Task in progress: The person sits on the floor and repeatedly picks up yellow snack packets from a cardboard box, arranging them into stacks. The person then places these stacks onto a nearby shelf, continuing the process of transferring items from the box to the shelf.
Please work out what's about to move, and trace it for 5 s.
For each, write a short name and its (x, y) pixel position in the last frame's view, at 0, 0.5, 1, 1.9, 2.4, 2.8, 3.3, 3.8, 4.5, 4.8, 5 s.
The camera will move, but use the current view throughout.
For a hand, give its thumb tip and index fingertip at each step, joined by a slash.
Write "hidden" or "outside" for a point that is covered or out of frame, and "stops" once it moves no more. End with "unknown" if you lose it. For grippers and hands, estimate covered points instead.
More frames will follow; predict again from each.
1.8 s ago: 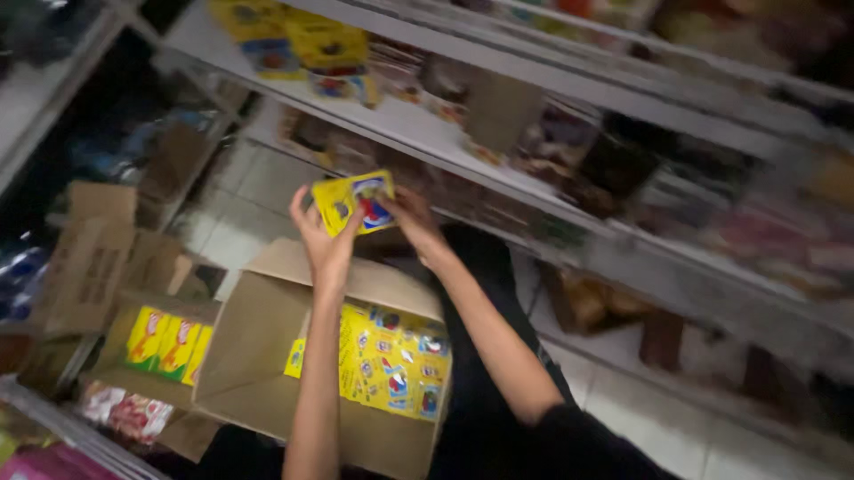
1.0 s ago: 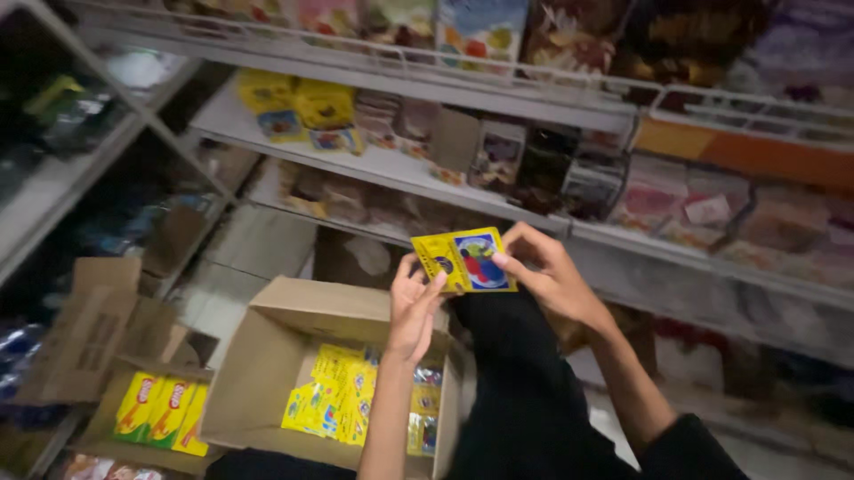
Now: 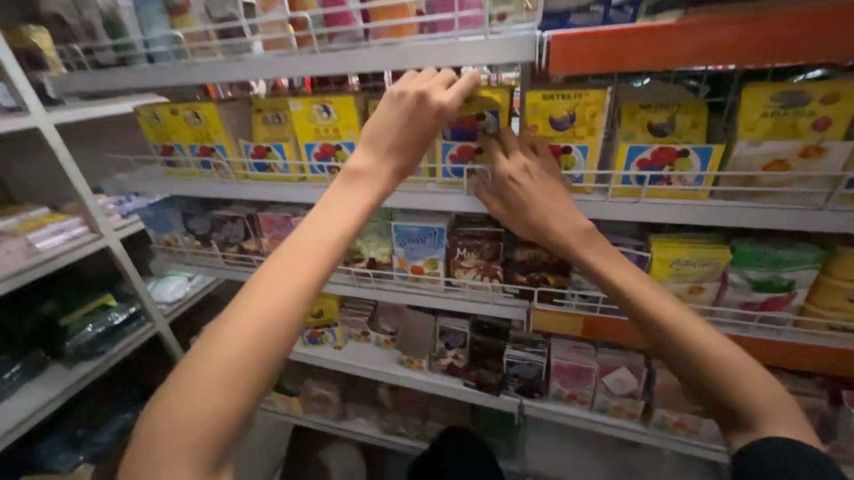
left hand: (437, 108)/(469, 75) (473, 197)/(477, 149) outside outside outside outside outside outside outside outside outside
right hand: (475, 180)/(486, 141) (477, 220)/(490, 181) outside outside outside outside outside outside outside outside outside

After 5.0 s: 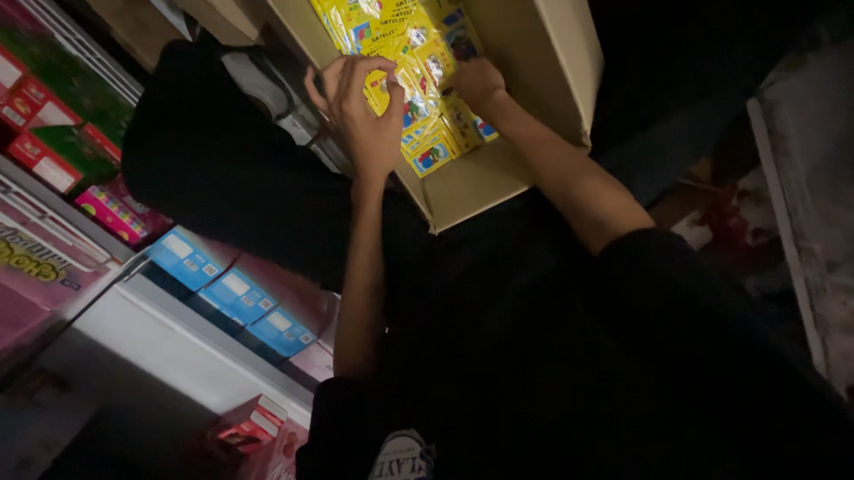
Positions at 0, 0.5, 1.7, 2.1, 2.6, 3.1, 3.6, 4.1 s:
yellow packet with fruit picture: hidden hidden outside (679, 79) outside outside outside outside
left hand: (391, 76)/(393, 72) (394, 79)/(392, 70) outside outside outside outside outside outside
right hand: (467, 90)/(462, 88) (476, 66)/(476, 65) (823, 151)/(794, 130) unknown

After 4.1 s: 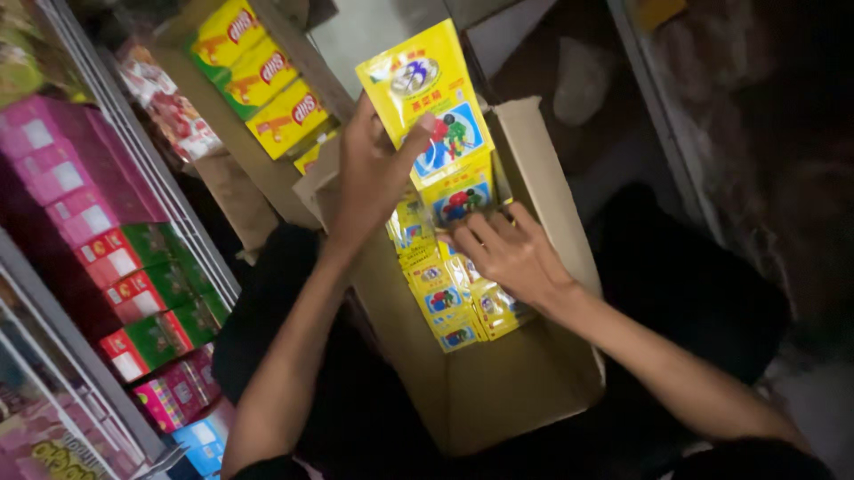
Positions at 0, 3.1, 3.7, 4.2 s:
small yellow display carton of packets: (460, 193) (488, 180) (464, 180) (434, 184)
yellow packet with fruit picture: hidden hidden (428, 245) (354, 137)
left hand: (434, 119)/(419, 85) (458, 267)/(465, 255) (443, 223)/(426, 214) (380, 132)/(370, 114)
right hand: (449, 236)/(472, 232) (475, 180)/(493, 158) (475, 196)/(507, 126) (461, 224)/(468, 123)

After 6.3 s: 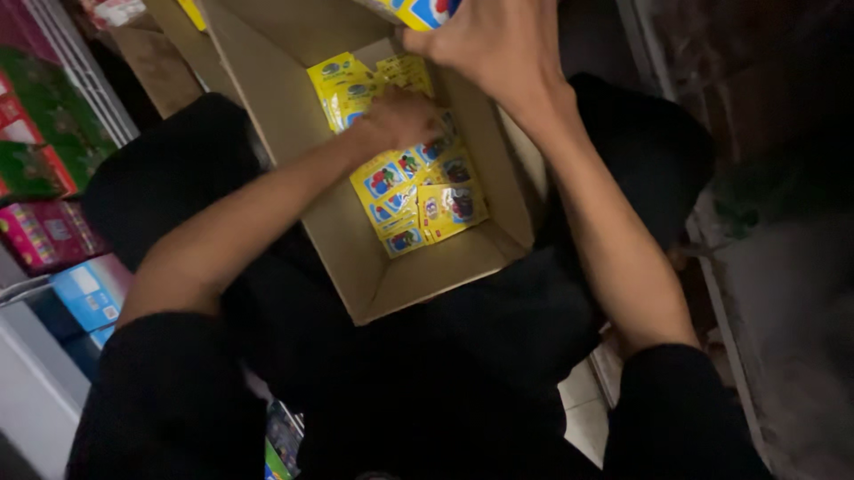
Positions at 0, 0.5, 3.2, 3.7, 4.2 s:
small yellow display carton of packets: (416, 12) (383, 8) hidden hidden hidden
left hand: (433, 134)/(425, 128) (443, 161)/(437, 152) (441, 64)/(445, 47) unknown
right hand: (420, 39)/(458, 14) (401, 66)/outside unknown

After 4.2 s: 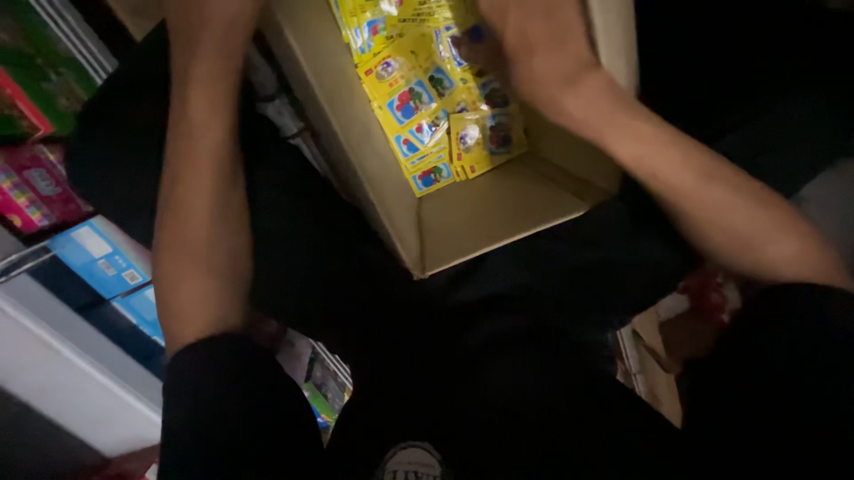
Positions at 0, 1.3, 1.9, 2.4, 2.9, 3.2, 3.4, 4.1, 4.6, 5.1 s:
small yellow display carton of packets: hidden hidden hidden (398, 31) (398, 27) (399, 24) (397, 22) outside outside (440, 3)
yellow packet with fruit picture: hidden hidden hidden hidden hidden hidden hidden (474, 111) (498, 120) (441, 28)
right hand: (461, 57)/(470, 30) (452, 124)/(430, 48) (483, 116)/(462, 63) (460, 138)/(428, 124) (444, 155)/(433, 144) (441, 149)/(420, 92) (447, 136)/(426, 100) (487, 85)/(494, 85) (479, 109)/(492, 121) (482, 3)/(455, 20)

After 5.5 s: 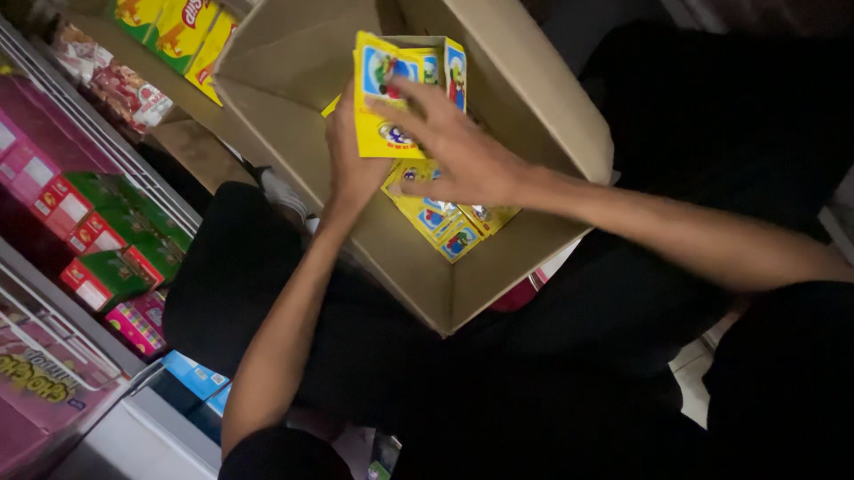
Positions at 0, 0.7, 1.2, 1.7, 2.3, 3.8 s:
small yellow display carton of packets: (427, 87) (416, 85) (438, 96) (479, 104) (497, 110) (430, 92)
yellow packet with fruit picture: (390, 96) (381, 84) (402, 84) (444, 108) (465, 117) hidden
left hand: (397, 111)/(377, 69) (399, 103)/(382, 76) (383, 66)/(395, 57) (423, 114)/(418, 108) (473, 118)/(465, 114) (442, 126)/(427, 129)
right hand: (404, 182)/(379, 105) (419, 106)/(429, 26) (453, 159)/(452, 44) (515, 169)/(521, 78) (535, 165)/(545, 63) (476, 137)/(448, 51)

